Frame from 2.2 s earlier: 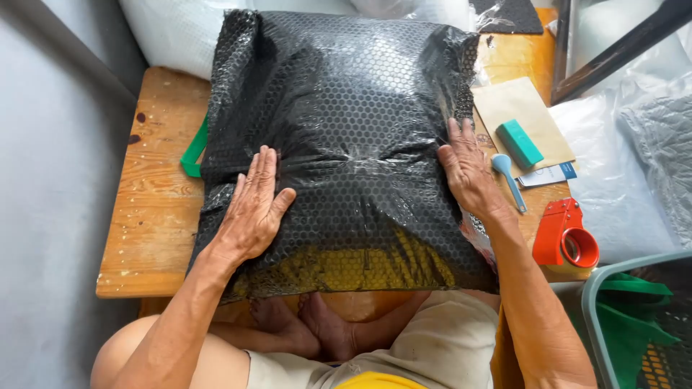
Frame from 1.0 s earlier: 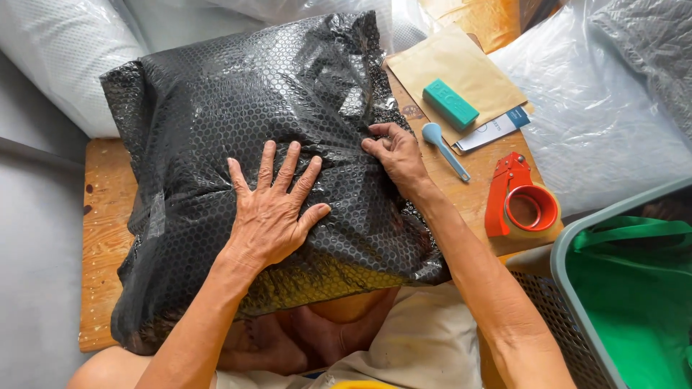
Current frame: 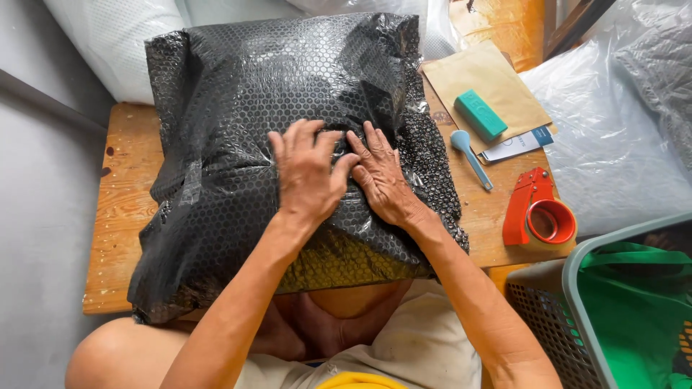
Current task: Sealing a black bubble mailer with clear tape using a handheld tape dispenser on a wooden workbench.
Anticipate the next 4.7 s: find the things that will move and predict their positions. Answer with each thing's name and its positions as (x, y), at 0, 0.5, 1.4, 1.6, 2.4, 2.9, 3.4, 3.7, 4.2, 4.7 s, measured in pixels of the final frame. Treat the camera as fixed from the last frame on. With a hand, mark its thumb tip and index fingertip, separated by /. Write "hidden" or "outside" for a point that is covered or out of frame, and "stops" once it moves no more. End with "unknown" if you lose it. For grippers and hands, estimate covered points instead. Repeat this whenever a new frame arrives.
black bubble mailer package: (294, 164) (288, 160) (277, 175) stops
red tape dispenser: (537, 214) (537, 214) (539, 201) (542, 202) (459, 359) (453, 369) (455, 388) (453, 388) outside (465, 363)
strip of clear tape: hidden hidden hidden hidden hidden (446, 317) (451, 326) (452, 326) (508, 366) (471, 318)
left hand: (352, 154)/(338, 136) (208, 159)/(179, 153) (382, 202)/(368, 168) (384, 206)/(372, 168) (452, 308)/(448, 284) (447, 303)/(445, 284) (456, 306)/(451, 288) (456, 305)/(452, 288) (500, 368)/(508, 355) (471, 308)/(467, 280)
right hand: (353, 168)/(347, 133) (327, 179)/(322, 142) (494, 213)/(539, 205) (510, 209)/(542, 212) (462, 380)/(462, 359) outside/(451, 382) outside outside outside (435, 377)/(455, 367)

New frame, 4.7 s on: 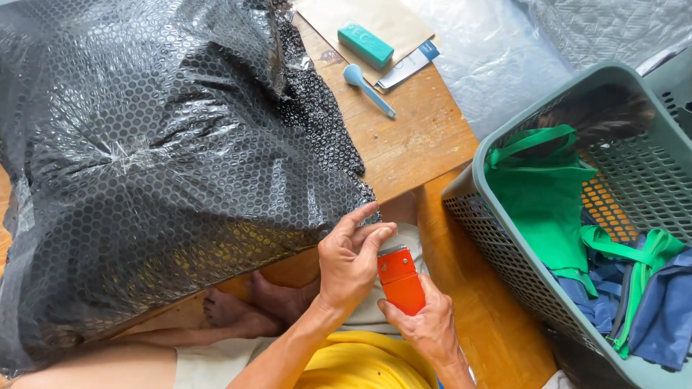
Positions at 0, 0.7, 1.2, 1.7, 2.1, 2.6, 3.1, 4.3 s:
black bubble mailer package: (146, 153) (146, 153) (146, 153) (146, 153) (146, 153) (146, 153) (151, 152) (156, 143)
red tape dispenser: (401, 282) (401, 224) (441, 117) (445, 127) stops
strip of clear tape: (388, 239) (360, 216) (336, 196) (336, 198) (351, 201) (366, 190) (297, 137) (270, 118)
left hand: (385, 229)/(377, 205) (432, 279)/(433, 260) (290, 193)/(323, 170) (282, 209)/(318, 177) (335, 237)/(329, 177) (312, 177)/(230, 120) (243, 140)/(231, 135) (253, 133)/(249, 128)
right hand: (381, 304)/(398, 289) (379, 243)/(398, 249) (414, 134)/(441, 131) (355, 203)/(354, 190) (363, 210)/(369, 209) (383, 210)/(391, 210) (305, 139)/(314, 132) (276, 126)/(284, 120)

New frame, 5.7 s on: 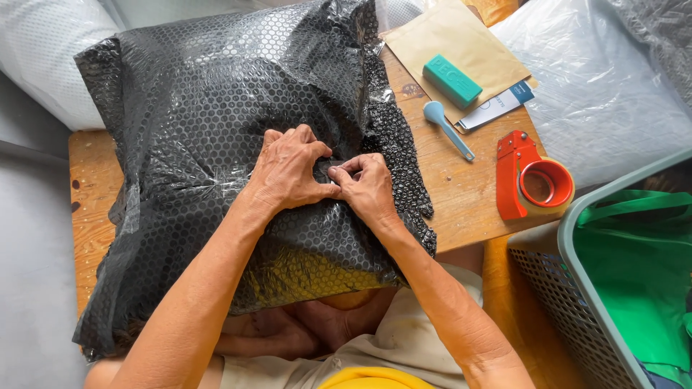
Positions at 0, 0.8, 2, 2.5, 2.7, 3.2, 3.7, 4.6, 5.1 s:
black bubble mailer package: (243, 169) (247, 172) (248, 171) (248, 174) (246, 174) (246, 172) (242, 177) (222, 184) (210, 194)
left hand: (346, 195)/(327, 156) (344, 207)/(326, 154) (337, 211)/(327, 156) (340, 207)/(331, 155) (341, 207)/(330, 154) (343, 211)/(330, 153) (328, 155)/(336, 146) (170, 212)/(149, 179) (98, 209)/(112, 217)
right hand: (333, 171)/(342, 170) (321, 209)/(341, 168) (325, 201)/(334, 166) (320, 168)/(373, 123) (328, 157)/(373, 121) (340, 164)/(391, 126) (323, 195)/(330, 151) (277, 214)/(318, 166) (274, 216)/(321, 157)

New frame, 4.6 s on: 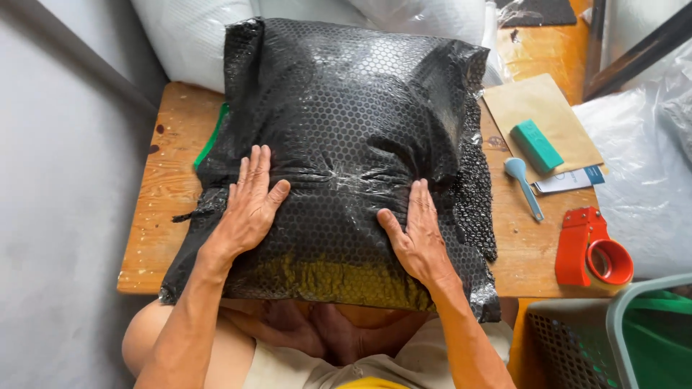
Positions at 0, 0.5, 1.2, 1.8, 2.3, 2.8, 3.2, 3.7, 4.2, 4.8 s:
black bubble mailer package: (344, 171) (332, 173) (335, 170) (332, 173) (332, 170) (331, 165) stops
left hand: (288, 181)/(267, 147) (204, 158)/(194, 170) (209, 169)/(207, 176) (189, 175)/(195, 180) (196, 186)/(196, 187) (204, 180)/(209, 172) (221, 182)/(214, 171) (186, 173)/(203, 162) (203, 183)/(206, 168) (210, 182)/(204, 170)
right hand: (378, 213)/(417, 181) (383, 214)/(434, 174) (334, 224)/(359, 168) (336, 229)/(361, 171) (341, 226)/(362, 168) (342, 225)/(363, 168) (340, 227)/(361, 169) (343, 224)/(363, 167) (342, 226)/(363, 168) (261, 193)/(254, 167)

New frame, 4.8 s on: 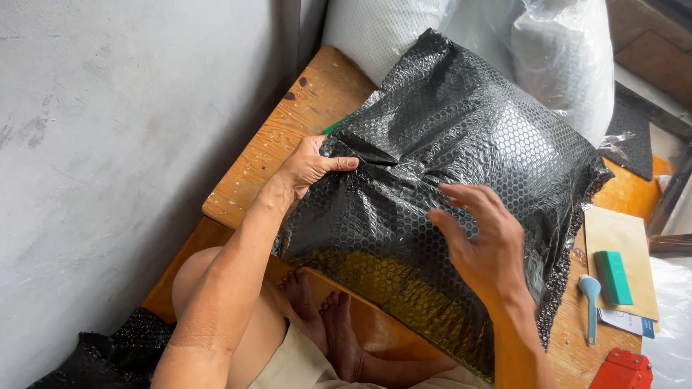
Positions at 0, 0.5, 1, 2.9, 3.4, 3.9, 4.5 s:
red tape dispenser: (623, 373) (623, 373) (628, 372) (629, 377) (623, 369) (623, 361) outside
left hand: (337, 159)/(332, 143) (335, 161)/(330, 156) (346, 157)/(351, 160) (316, 158)/(312, 144) (294, 140)/(295, 142) (315, 158)/(302, 144) outside/(565, 387)
right hand: (433, 211)/(441, 185) (377, 198)/(381, 181) (622, 359)/(634, 358) (606, 363)/(651, 382) (594, 362)/(645, 388) (594, 341)/(645, 355) outside

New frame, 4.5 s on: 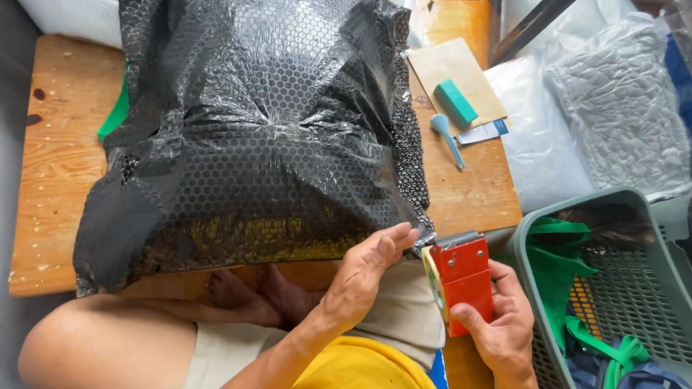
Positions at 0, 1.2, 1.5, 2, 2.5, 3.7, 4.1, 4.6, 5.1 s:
red tape dispenser: (463, 284) (388, 337) (391, 323) (403, 320) (480, 271) (496, 192) stops
strip of clear tape: hidden (364, 276) (374, 274) (398, 282) hidden (370, 233) (351, 248) (371, 208) (385, 149)
left hand: (386, 242)/(409, 228) (361, 248)/(361, 236) (374, 260)/(373, 238) (403, 281)/(401, 254) (488, 326)/(516, 306) (314, 228)/(351, 196) (316, 269)/(323, 198) (376, 224)/(321, 165) (321, 141)/(314, 127)
right hand: (455, 307)/(477, 264) (375, 366)/(392, 302) (378, 350)/(398, 296) (391, 342)/(407, 286) (446, 293)/(468, 261) (396, 250)/(380, 221) (378, 246)/(374, 249) (402, 222)/(397, 222) (396, 138)/(392, 138)

